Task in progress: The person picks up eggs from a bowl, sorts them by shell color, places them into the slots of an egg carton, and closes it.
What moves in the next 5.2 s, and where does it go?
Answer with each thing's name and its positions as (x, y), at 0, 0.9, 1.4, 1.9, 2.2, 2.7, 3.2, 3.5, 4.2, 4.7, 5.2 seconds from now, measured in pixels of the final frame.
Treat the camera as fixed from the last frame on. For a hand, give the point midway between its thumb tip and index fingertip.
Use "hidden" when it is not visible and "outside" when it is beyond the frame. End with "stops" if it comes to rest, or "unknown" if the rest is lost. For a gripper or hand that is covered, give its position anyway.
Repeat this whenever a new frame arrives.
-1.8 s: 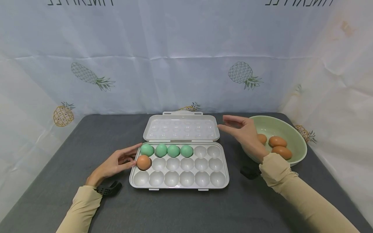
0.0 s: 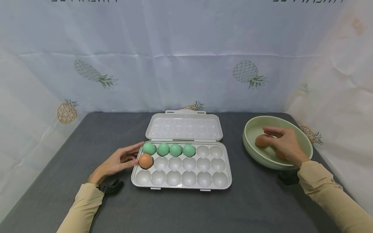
brown egg: (262, 140) (259, 140) (258, 139) (255, 132) (251, 126) (233, 123) (212, 127) (201, 130) (172, 142) (160, 151) (156, 158)
right hand: (265, 134) (256, 139) (256, 138) (252, 132) (249, 124) (232, 121) (211, 125) (199, 127) (168, 140) (154, 149) (150, 157)

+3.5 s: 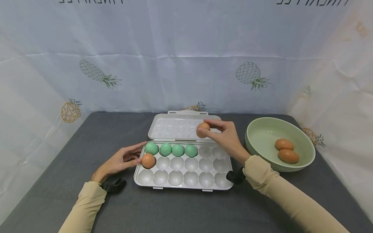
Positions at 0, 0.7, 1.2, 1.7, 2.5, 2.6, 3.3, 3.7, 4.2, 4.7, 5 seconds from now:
brown egg: (203, 130) (175, 141) (163, 150) (160, 158) (161, 161) stops
right hand: (201, 127) (171, 140) (157, 149) (153, 157) (154, 161) (154, 162) (153, 164) (153, 164) (153, 153) (164, 146) (180, 140)

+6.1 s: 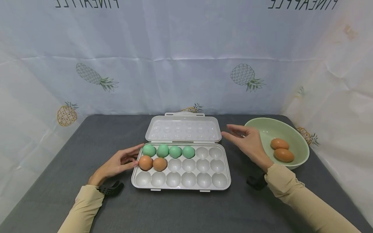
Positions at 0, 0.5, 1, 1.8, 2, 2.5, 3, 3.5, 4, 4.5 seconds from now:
brown egg: (284, 155) (284, 155) (284, 155) (284, 155) (284, 155) (281, 157) (278, 156) (274, 151) (271, 141) (261, 131)
right hand: (226, 131) (253, 135) (269, 138) (275, 146) (275, 149) (275, 155) (272, 155) (272, 149) (271, 139) (262, 130)

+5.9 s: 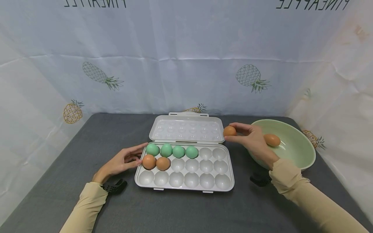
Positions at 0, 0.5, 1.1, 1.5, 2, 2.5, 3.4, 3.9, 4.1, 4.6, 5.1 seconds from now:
brown egg: (230, 133) (214, 133) (195, 138) (187, 143) (179, 156) (177, 163) stops
right hand: (228, 132) (213, 132) (192, 138) (183, 144) (175, 156) (173, 164) (171, 167) (171, 167) (171, 166) (174, 161) (188, 143)

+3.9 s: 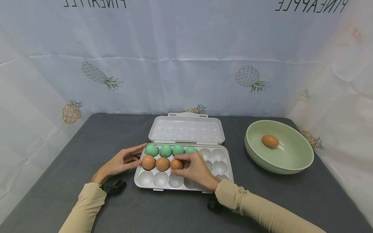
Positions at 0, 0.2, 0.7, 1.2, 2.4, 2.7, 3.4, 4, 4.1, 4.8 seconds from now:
right hand: (170, 167) (170, 167) (173, 162) (188, 143) (233, 132) (247, 129) (270, 129) (272, 135) (271, 136) (269, 138)

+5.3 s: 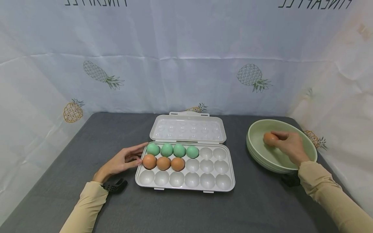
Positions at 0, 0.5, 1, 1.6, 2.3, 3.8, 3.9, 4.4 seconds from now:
brown egg: (270, 139) (270, 133) (267, 130) (254, 127) (228, 127) (194, 157) (193, 160) (193, 164)
right hand: (271, 136) (273, 132) (268, 128) (256, 124) (227, 125) (192, 157) (191, 160) (190, 166)

